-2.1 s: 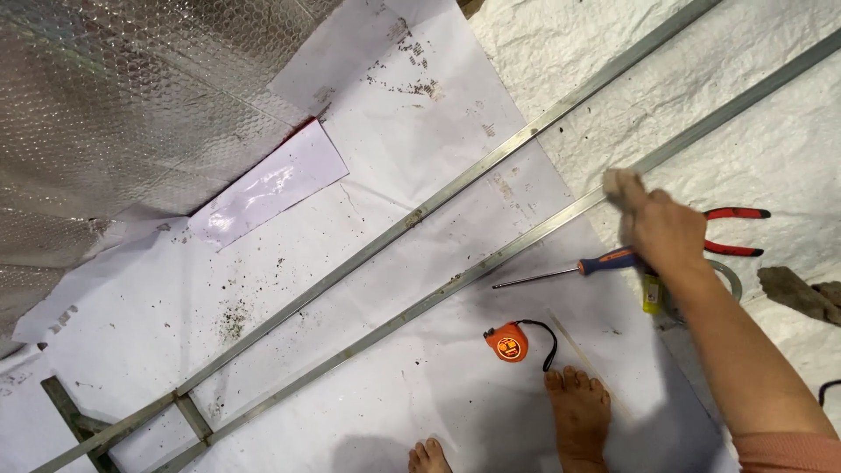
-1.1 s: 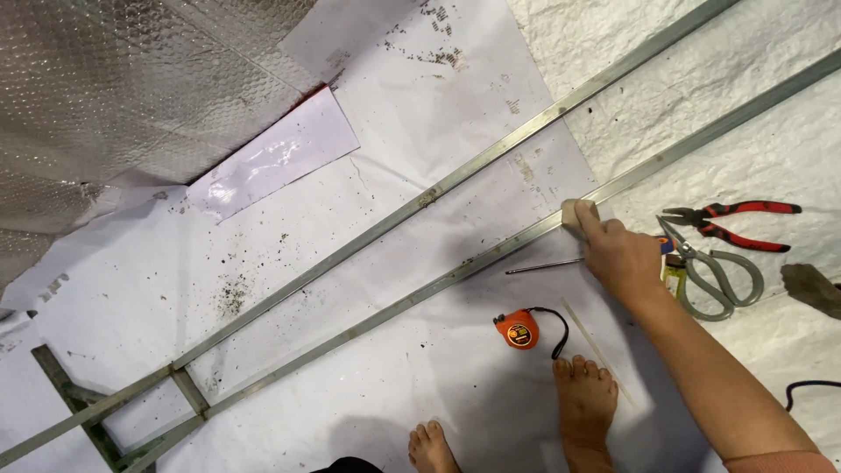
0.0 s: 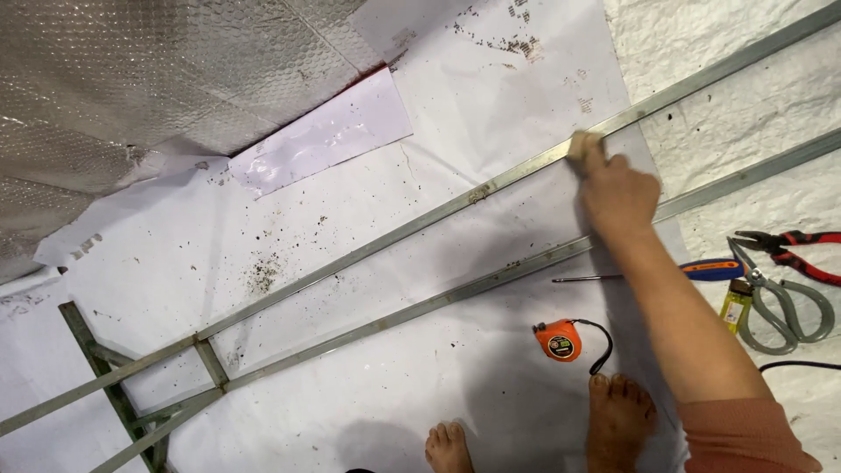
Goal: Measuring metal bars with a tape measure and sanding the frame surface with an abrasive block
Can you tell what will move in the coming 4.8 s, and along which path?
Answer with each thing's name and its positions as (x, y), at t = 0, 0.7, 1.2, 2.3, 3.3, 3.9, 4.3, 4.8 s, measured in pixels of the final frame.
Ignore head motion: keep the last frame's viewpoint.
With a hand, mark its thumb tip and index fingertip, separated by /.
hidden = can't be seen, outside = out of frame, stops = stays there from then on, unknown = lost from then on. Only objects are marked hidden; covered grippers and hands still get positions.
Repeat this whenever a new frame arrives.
beige abrasive sanding block: (582, 148) (542, 174) (474, 198) (555, 162) (619, 235) (607, 312) (647, 405) outside
left hand: (452, 425)/(453, 429) (461, 434)/(459, 430) (465, 430)/(461, 426) (467, 423)/(463, 419) (468, 429)/(463, 421) (460, 436)/(461, 430) outside outside
right hand: (601, 171)/(603, 139) (557, 196)/(566, 162) (487, 214)/(487, 192) (579, 182)/(576, 155) (646, 238)/(638, 212) (629, 338)/(618, 311) (654, 437)/(655, 408) outside

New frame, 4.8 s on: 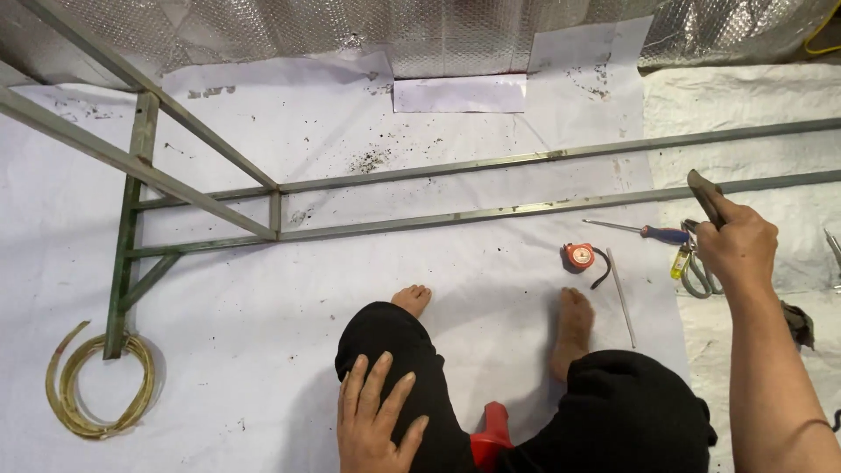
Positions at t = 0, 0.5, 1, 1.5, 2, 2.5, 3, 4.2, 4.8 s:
beige abrasive sanding block: (706, 196) (665, 88) (608, 121) (603, 138) (586, 147) (561, 141) (554, 136) (593, 144) (592, 144)
left hand: (426, 420)/(415, 378) (378, 272)/(396, 266) (416, 261)/(422, 262) (417, 260)/(423, 261) (419, 265)/(423, 266) (420, 264)/(426, 263) (418, 264)/(423, 262) (416, 265)/(418, 264) (415, 267)/(417, 265)
right hand: (710, 229)/(704, 193) (683, 117)/(668, 90) (616, 135)/(610, 122) (598, 154)/(601, 137) (599, 156)/(598, 142) (566, 159)/(565, 139) (555, 150)/(553, 140) (603, 155)/(602, 140) (600, 159)/(597, 141)

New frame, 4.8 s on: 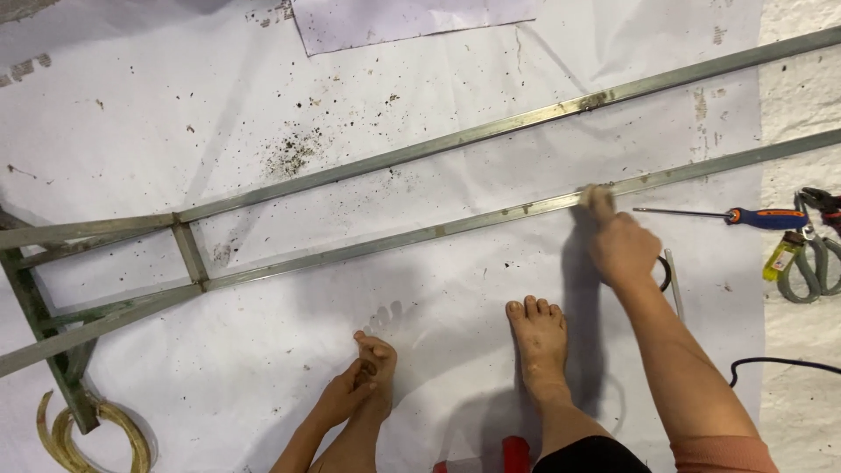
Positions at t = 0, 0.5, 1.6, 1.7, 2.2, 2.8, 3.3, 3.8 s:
beige abrasive sanding block: (594, 201) (599, 200) (429, 290) (421, 301) (321, 274) (298, 283) (396, 310) (464, 287)
left hand: (370, 387)/(373, 373) (367, 389)/(373, 377) (429, 301)/(441, 293) (406, 291)/(422, 287) (320, 260)/(316, 269) (290, 259)/(302, 276) (391, 297)/(394, 305) (428, 339)/(429, 322)
right hand: (606, 227)/(602, 194) (611, 215)/(616, 193) (445, 340)/(434, 297) (445, 349)/(430, 313) (491, 348)/(481, 330) (494, 344)/(485, 330) (457, 344)/(442, 313) (482, 312)/(460, 270)

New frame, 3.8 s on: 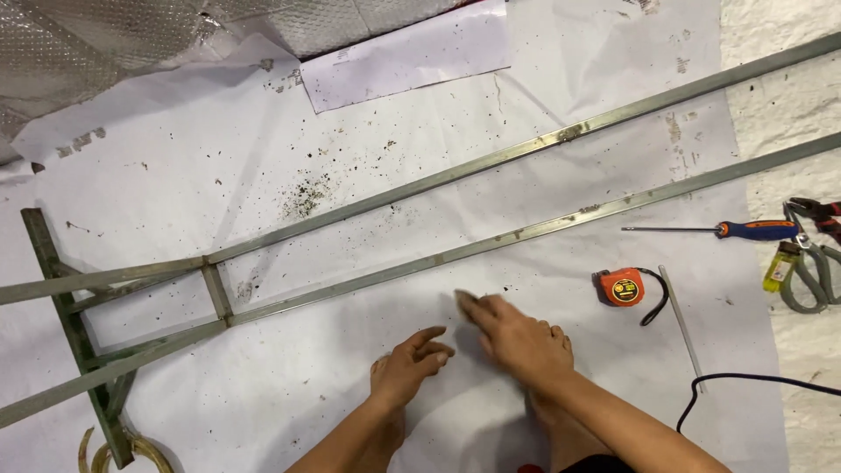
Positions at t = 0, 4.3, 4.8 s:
beige abrasive sanding block: (472, 307) (818, 137) outside
left hand: (438, 358)/(441, 343) (604, 333)/(600, 334) (608, 335)/(607, 334)
right hand: (488, 331)/(468, 291) (823, 166)/outside outside

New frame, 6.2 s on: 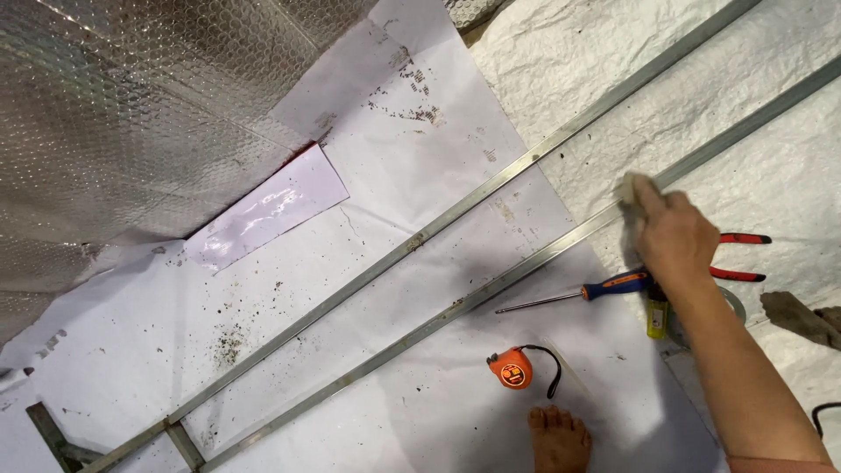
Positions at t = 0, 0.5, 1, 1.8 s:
beige abrasive sanding block: (632, 192) (563, 142) (605, 137) (613, 230)
right hand: (636, 211)/(631, 180) (572, 171)/(560, 143) (628, 162)/(619, 135) (623, 249)/(620, 214)

